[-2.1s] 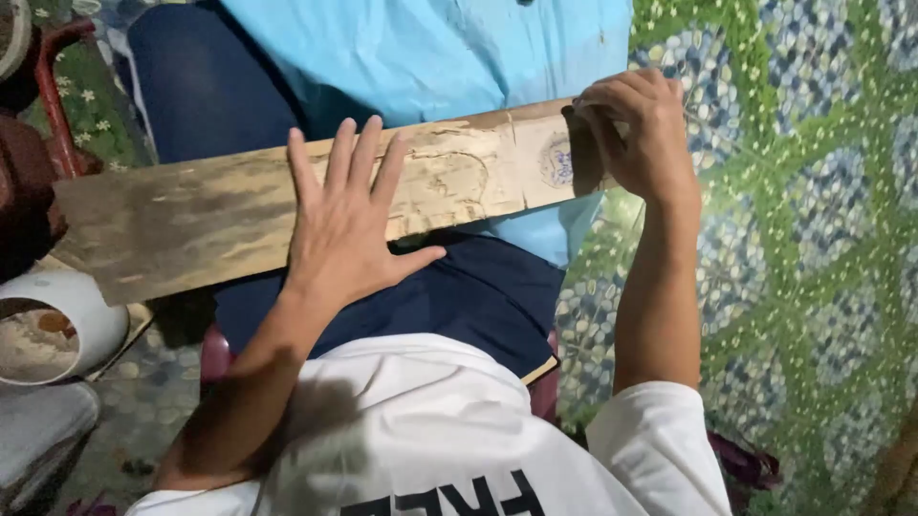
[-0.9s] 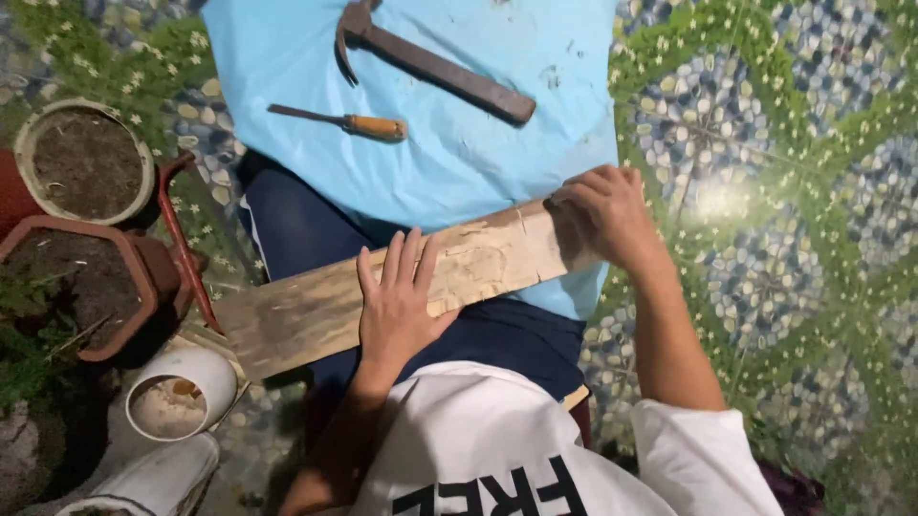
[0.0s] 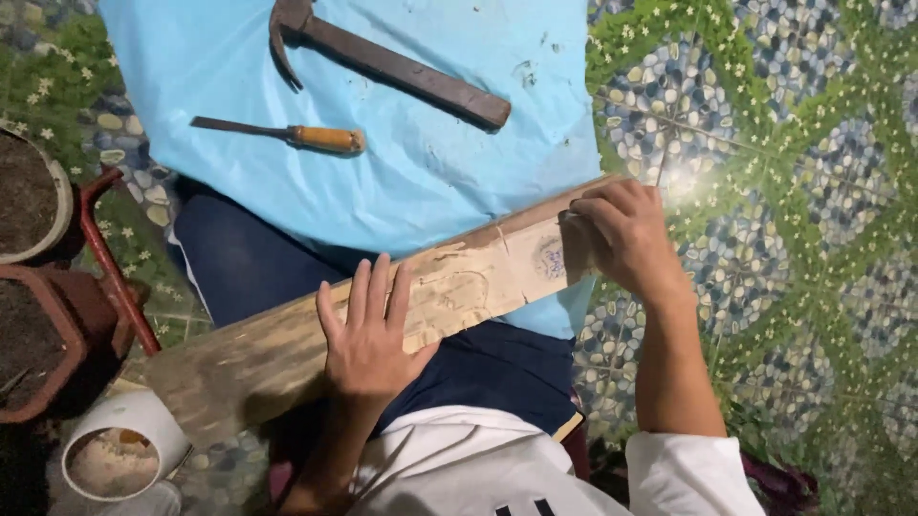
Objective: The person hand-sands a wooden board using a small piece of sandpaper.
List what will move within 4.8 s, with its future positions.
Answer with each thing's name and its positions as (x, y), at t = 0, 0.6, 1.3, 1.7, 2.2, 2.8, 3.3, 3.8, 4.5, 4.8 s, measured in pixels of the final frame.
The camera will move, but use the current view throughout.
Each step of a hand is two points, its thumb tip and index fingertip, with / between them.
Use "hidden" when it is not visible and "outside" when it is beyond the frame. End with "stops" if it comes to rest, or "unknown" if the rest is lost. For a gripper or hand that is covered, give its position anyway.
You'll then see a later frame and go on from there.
small dark piece of sandpaper: (571, 216) (559, 221) (566, 216) (558, 220) (566, 219) (564, 214) (630, 212) (632, 214) (608, 203) (598, 197)
right hand: (576, 214)/(574, 213) (563, 220)/(561, 220) (569, 226)/(564, 211) (562, 220)/(559, 215) (573, 220)/(572, 213) (568, 220)/(566, 214) (633, 211)/(634, 208) (629, 214)/(630, 211) (607, 203)/(611, 199) (599, 197)/(598, 193)

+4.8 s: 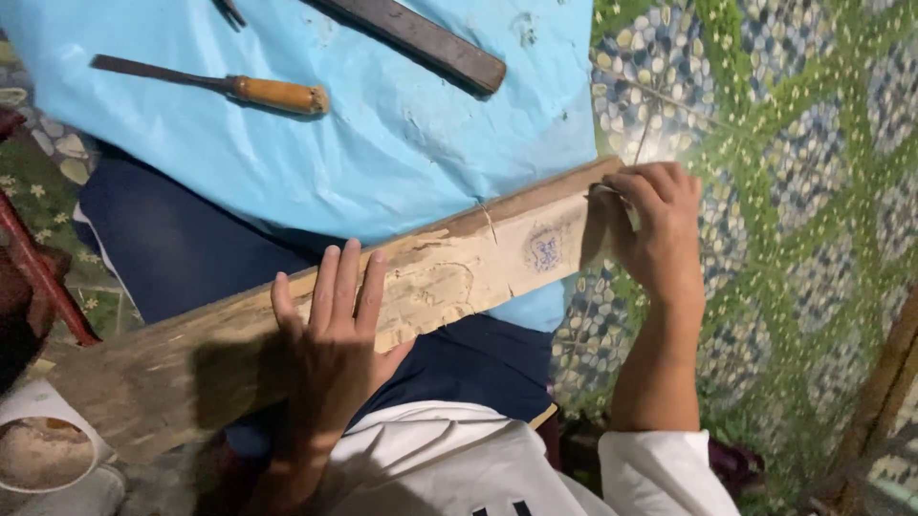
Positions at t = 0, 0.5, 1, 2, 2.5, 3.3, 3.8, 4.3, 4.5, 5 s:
small dark piece of sandpaper: (604, 191) (575, 194) (573, 198) (542, 199) (549, 215) (565, 209) (565, 210) (548, 204) (557, 207) (549, 215)
left hand: (406, 328)/(381, 255) (408, 326)/(382, 255) (405, 330)/(380, 256) (403, 326)/(374, 254) (408, 348)/(377, 265) (414, 346)/(368, 267) (384, 282)/(374, 255) unknown
right hand: (605, 190)/(605, 185) (586, 202)/(582, 197) (582, 197)/(576, 196) (549, 208)/(545, 201) (555, 227)/(553, 204) (568, 219)/(564, 200) (563, 211)/(563, 206) (554, 207)/(545, 203) (554, 211)/(548, 199) (558, 223)/(547, 207)

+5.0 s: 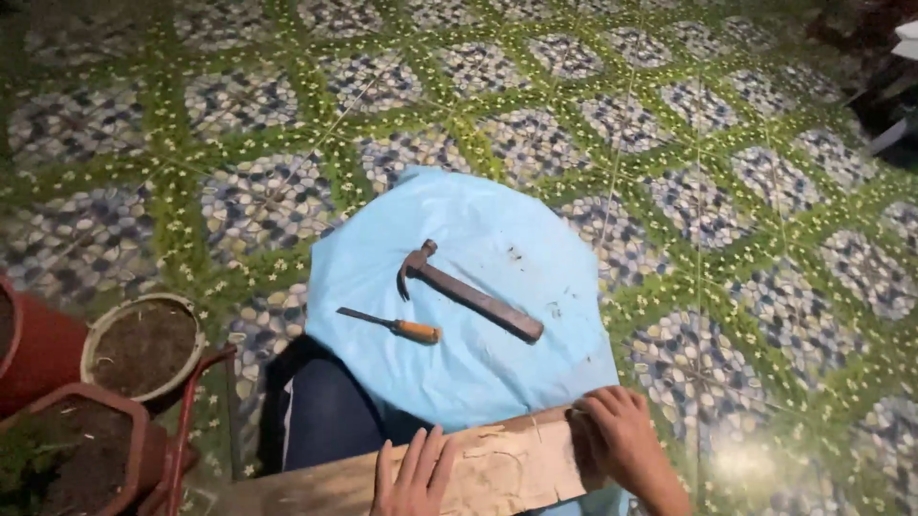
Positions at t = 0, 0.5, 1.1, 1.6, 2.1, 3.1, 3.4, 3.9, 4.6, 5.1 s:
small dark piece of sandpaper: (577, 413) (585, 414) (607, 415) (643, 420) (629, 416) (591, 411) (588, 412) (609, 406) (586, 415) (604, 410)
left hand: (448, 468)/(453, 439) (470, 515)/(457, 426) stops
right hand: (583, 419)/(575, 407) (592, 417)/(586, 407) (612, 421)/(612, 409) (640, 423)/(647, 413) (627, 423)/(630, 406) (599, 416)/(596, 401) (596, 422)/(592, 403) (611, 414)/(605, 400) (596, 423)/(592, 405) (607, 415)/(602, 402)

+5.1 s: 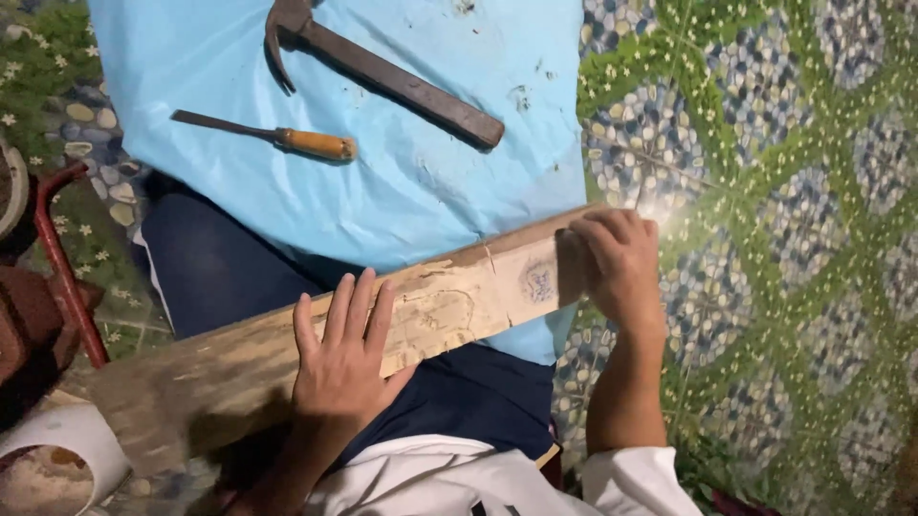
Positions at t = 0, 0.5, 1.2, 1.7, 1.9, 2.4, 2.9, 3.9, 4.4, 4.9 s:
small dark piece of sandpaper: (571, 234) (563, 234) (570, 232) (544, 243) (568, 230) (544, 237) (576, 231) (622, 235) (624, 244) (607, 235)
right hand: (573, 239)/(569, 224) (573, 237)/(568, 223) (570, 243)/(567, 223) (549, 252)/(549, 232) (571, 233)/(568, 222) (555, 243)/(551, 227) (576, 234)/(576, 222) (617, 237)/(624, 227) (621, 247)/(631, 237) (600, 238)/(610, 226)

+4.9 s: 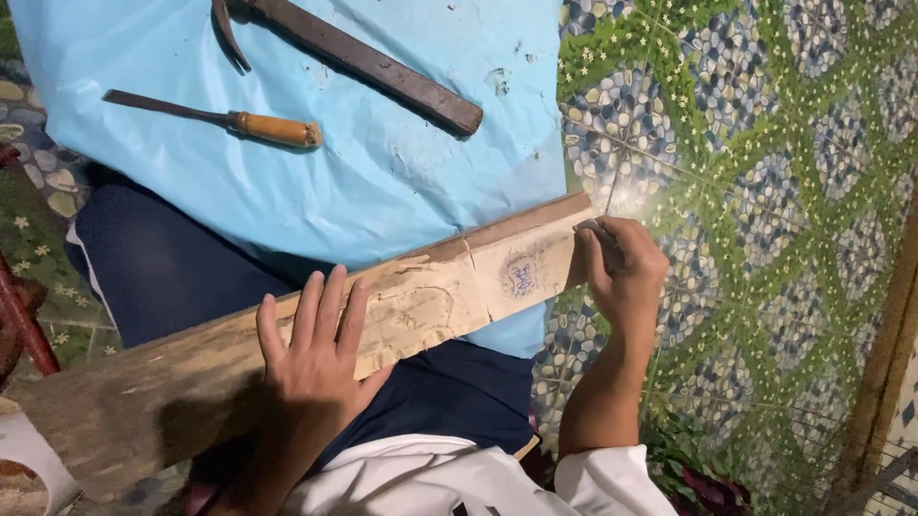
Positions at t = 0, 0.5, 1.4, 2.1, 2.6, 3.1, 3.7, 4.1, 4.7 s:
small dark piece of sandpaper: (592, 229) (579, 222) (555, 226) (580, 217) (578, 207) (565, 215) (579, 220) (568, 230) (528, 229)
right hand: (585, 233)/(595, 220) (575, 233)/(584, 215) (564, 232)/(565, 214) (577, 221)/(580, 210) (576, 217)/(574, 209) (572, 220)/(575, 209) (573, 235)/(573, 214) (568, 236)/(567, 219) (538, 236)/(533, 224)

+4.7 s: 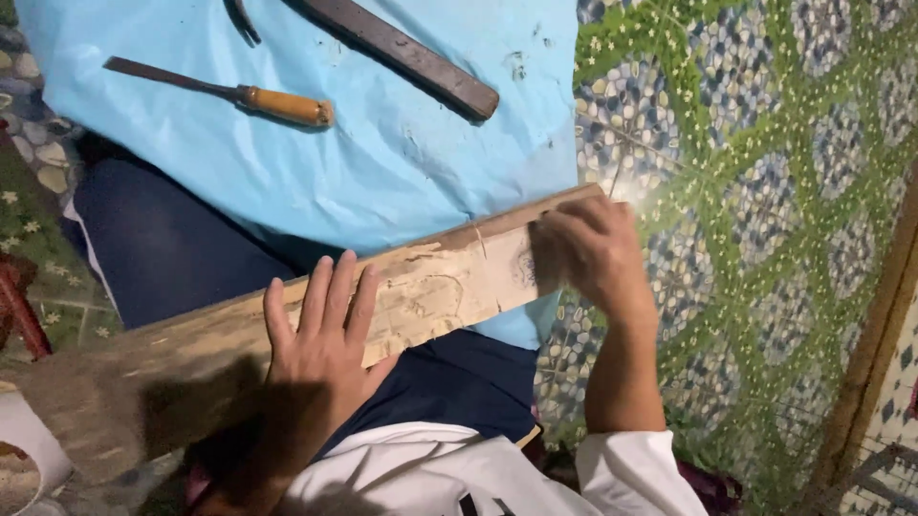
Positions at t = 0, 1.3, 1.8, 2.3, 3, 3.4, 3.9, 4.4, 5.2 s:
small dark piece of sandpaper: (542, 224) (545, 225) (536, 232) (557, 226) (534, 233) (544, 230) (542, 238) (620, 247) (609, 241)
right hand: (552, 231)/(548, 219) (553, 235)/(546, 223) (549, 241)/(545, 224) (557, 229)/(556, 218) (542, 238)/(540, 225) (555, 239)/(549, 224) (551, 238)/(550, 229) (623, 247)/(626, 237) (601, 244)/(611, 233)

